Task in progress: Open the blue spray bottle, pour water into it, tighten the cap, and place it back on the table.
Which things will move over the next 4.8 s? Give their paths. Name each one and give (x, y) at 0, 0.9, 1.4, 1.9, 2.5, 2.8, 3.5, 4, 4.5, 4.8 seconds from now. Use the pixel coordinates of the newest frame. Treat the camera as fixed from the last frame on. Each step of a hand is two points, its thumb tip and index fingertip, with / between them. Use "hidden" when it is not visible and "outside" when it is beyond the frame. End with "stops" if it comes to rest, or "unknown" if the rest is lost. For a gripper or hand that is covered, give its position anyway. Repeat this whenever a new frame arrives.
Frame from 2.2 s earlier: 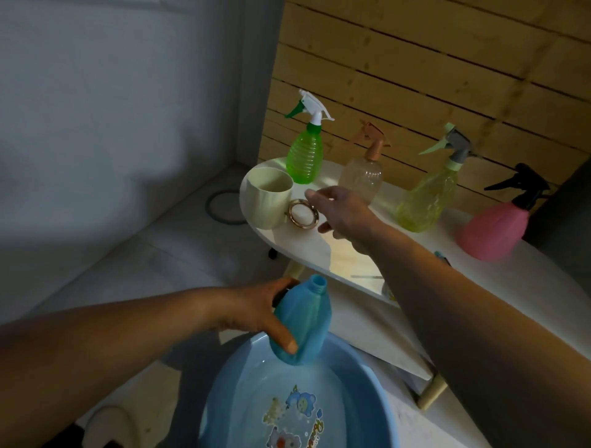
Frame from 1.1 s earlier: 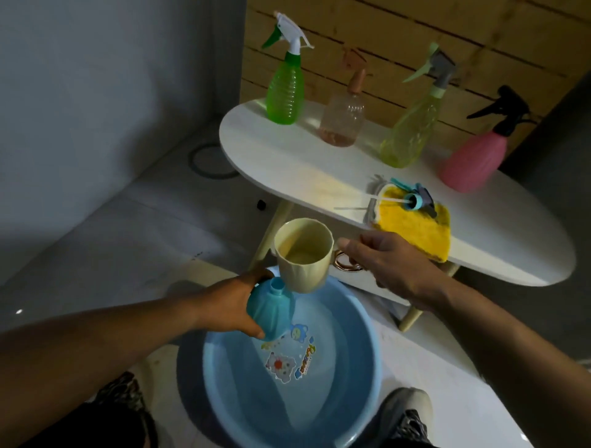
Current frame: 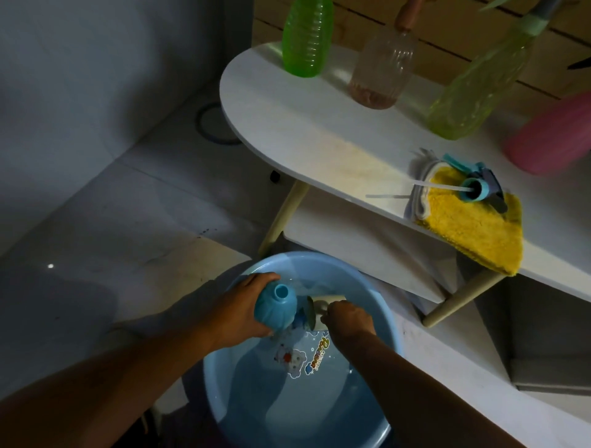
blue spray bottle body: (276, 307) (285, 277) (305, 283) (311, 272) (311, 271) (312, 274) (315, 278) (316, 279) stops
cream mug with gold ring handle: (320, 312) (350, 287) (400, 250) (391, 228) (395, 228) (390, 234) (389, 238) (394, 238) (400, 234) (404, 232)
left hand: (273, 330)/(278, 276) (270, 309)/(300, 251) (287, 319)/(324, 248) (301, 306)/(329, 235) (300, 305)/(326, 230) (299, 307)/(328, 233) (300, 310)/(332, 238) (302, 311)/(334, 239) (305, 311)/(334, 245) (307, 312)/(338, 243)
right hand: (323, 313)/(329, 309) (377, 272)/(392, 290) (452, 217)/(470, 243) (436, 203)/(463, 231) (433, 205)/(464, 229) (426, 212)/(454, 231) (422, 218)/(453, 235) (426, 221)/(455, 236) stops

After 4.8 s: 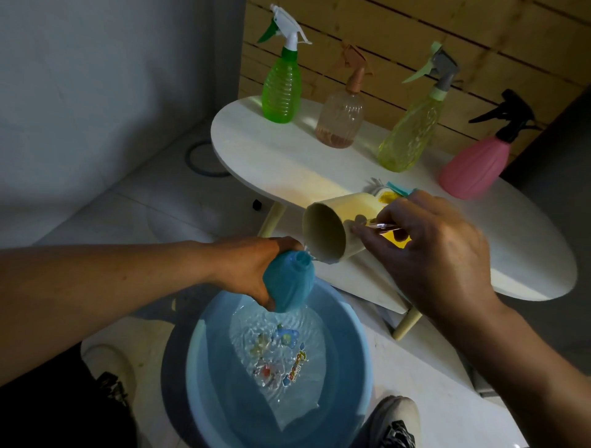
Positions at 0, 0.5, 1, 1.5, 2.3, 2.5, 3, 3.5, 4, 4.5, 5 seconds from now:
blue spray bottle body: (290, 281) (292, 279) (295, 280) (273, 291) (261, 294) (259, 290) (258, 286) (253, 301) (262, 306) (265, 299) (269, 301)
cream mug with gold ring handle: (341, 227) (341, 221) (336, 217) (338, 245) (305, 323) (305, 330) (293, 325) (311, 306) (313, 269) (307, 262) (312, 263)
left hand: (280, 307)/(305, 250) (281, 306)/(306, 250) (281, 305)/(305, 255) (261, 316)/(288, 264) (248, 317)/(279, 260) (247, 313)/(276, 260) (246, 309)/(274, 259) (237, 324)/(272, 271) (247, 331)/(279, 274) (254, 323)/(281, 266) (260, 326)/(283, 269)
right hand: (359, 222)/(380, 230) (358, 222)/(380, 230) (360, 236)/(377, 240) (360, 241)/(381, 250) (315, 313)/(320, 318) (309, 321)/(313, 319) (307, 318)/(313, 324) (328, 293)/(342, 308) (341, 252)/(358, 271) (331, 244)/(352, 261) (333, 245)/(355, 258)

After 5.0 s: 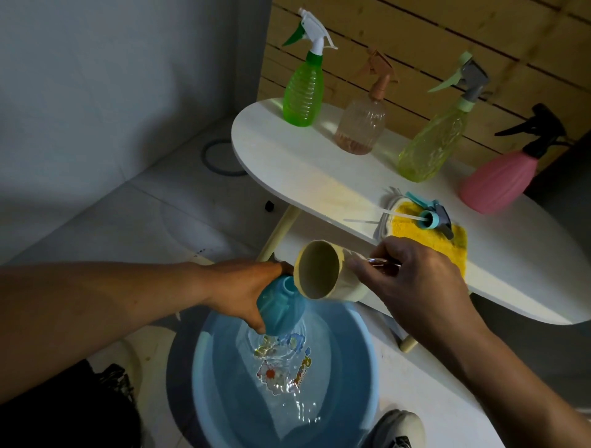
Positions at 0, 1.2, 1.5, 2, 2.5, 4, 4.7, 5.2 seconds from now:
blue spray bottle body: (281, 306) (283, 306) (283, 306) (283, 308) (284, 307) (274, 317) (271, 314) (265, 313)
cream mug with gold ring handle: (329, 272) (333, 265) (334, 264) (333, 263) (333, 260) (328, 284) (312, 335) (299, 335)
left hand: (270, 330)/(296, 273) (272, 330)/(300, 274) (272, 331)/(300, 279) (270, 333)/(300, 279) (271, 333)/(301, 279) (254, 336)/(287, 293) (256, 333)/(285, 287) (250, 334)/(280, 291)
right hand: (352, 254)/(373, 269) (352, 254)/(373, 265) (351, 256)/(373, 266) (351, 258)/(373, 266) (353, 258)/(375, 269) (342, 274)/(361, 289) (321, 326)/(326, 334) (303, 330)/(306, 334)

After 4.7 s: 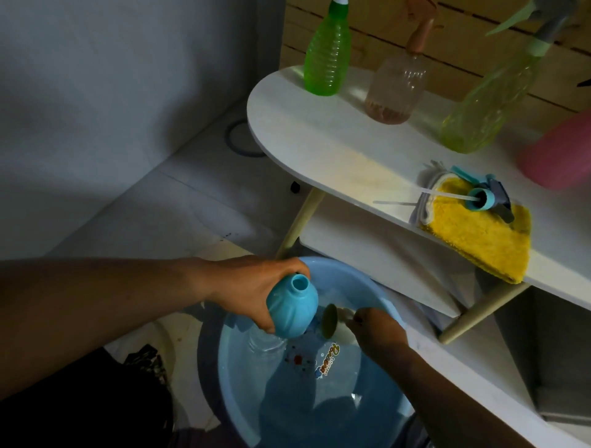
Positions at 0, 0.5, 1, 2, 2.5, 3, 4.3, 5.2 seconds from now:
blue spray bottle body: (293, 306) (286, 305) (280, 301) (289, 301) (297, 299) stops
cream mug with gold ring handle: (339, 325) (326, 324) (336, 306) (337, 270) (342, 270) (347, 270) (347, 264) (347, 262)
left hand: (277, 325)/(308, 277) (270, 327)/(302, 281) (263, 323)/(295, 275) (274, 323)/(306, 269) (285, 321)/(312, 268) (285, 320)/(317, 261) (277, 325)/(312, 274) (281, 325)/(315, 274)
right hand: (349, 316)/(355, 324) (330, 319)/(333, 323) (350, 298)/(361, 312) (368, 251)/(388, 271) (367, 256)/(387, 268) (370, 257)/(392, 267) (365, 256)/(390, 267) (365, 267)/(385, 272)

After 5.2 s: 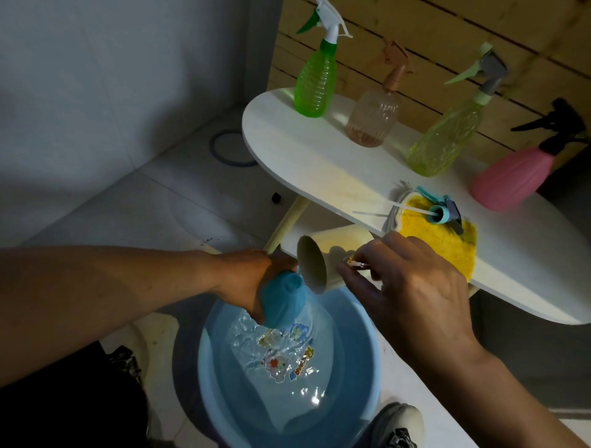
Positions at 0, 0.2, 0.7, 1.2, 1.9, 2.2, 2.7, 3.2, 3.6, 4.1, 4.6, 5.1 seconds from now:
blue spray bottle body: (284, 299) (283, 300) (285, 299) (276, 304) (272, 296) (267, 294) (265, 295) (265, 303) (268, 298) (271, 297) stops
cream mug with gold ring handle: (332, 258) (331, 256) (328, 253) (329, 266) (311, 324) (301, 329) (307, 315) (325, 270) (320, 256) stops
left hand: (266, 321)/(298, 274) (268, 321)/(299, 274) (271, 323)/(302, 275) (261, 324)/(291, 277) (256, 314)/(285, 270) (253, 318)/(283, 270) (248, 314)/(279, 269) (247, 322)/(281, 276) (252, 319)/(283, 270) (256, 320)/(287, 266) stops
right hand: (347, 262)/(363, 267) (346, 264)/(362, 267) (341, 267)/(353, 270) (348, 257)/(365, 270) (313, 312)/(321, 322) (305, 321)/(310, 323) (322, 308)/(331, 324) (352, 257)/(362, 278) (349, 245)/(365, 265) (340, 254)/(357, 270) (339, 257)/(356, 267) (339, 257)/(354, 266)

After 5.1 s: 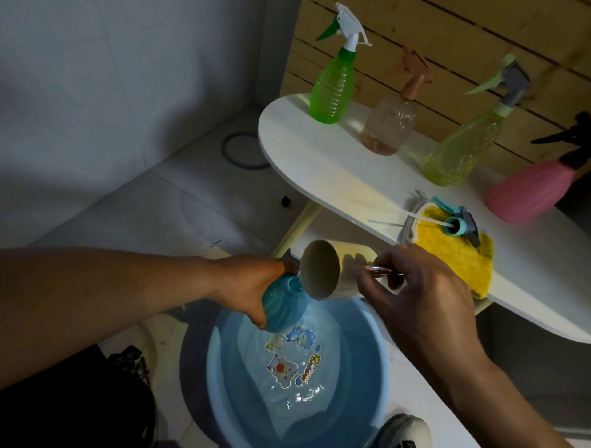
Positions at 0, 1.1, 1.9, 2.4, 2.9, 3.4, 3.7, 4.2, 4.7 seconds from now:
blue spray bottle body: (285, 303) (286, 304) (287, 305) (287, 306) (280, 307) (275, 308) (275, 308) (273, 309) (269, 310)
cream mug with gold ring handle: (335, 269) (337, 263) (338, 258) (332, 254) (337, 271) (324, 335) (320, 341) (316, 322) (325, 272)
left hand: (268, 328)/(301, 276) (270, 326)/(300, 282) (272, 327)/(302, 280) (271, 326)/(300, 280) (263, 329)/(292, 284) (259, 327)/(293, 284) (260, 328)/(291, 286) (258, 328)/(288, 287) (252, 331)/(285, 287)
right hand: (357, 269)/(372, 278) (358, 269)/(375, 275) (356, 271)/(372, 278) (349, 280)/(362, 282) (356, 268)/(372, 282) (334, 325)/(337, 332) (324, 332)/(329, 333) (329, 314)/(338, 326) (356, 272)/(370, 286)

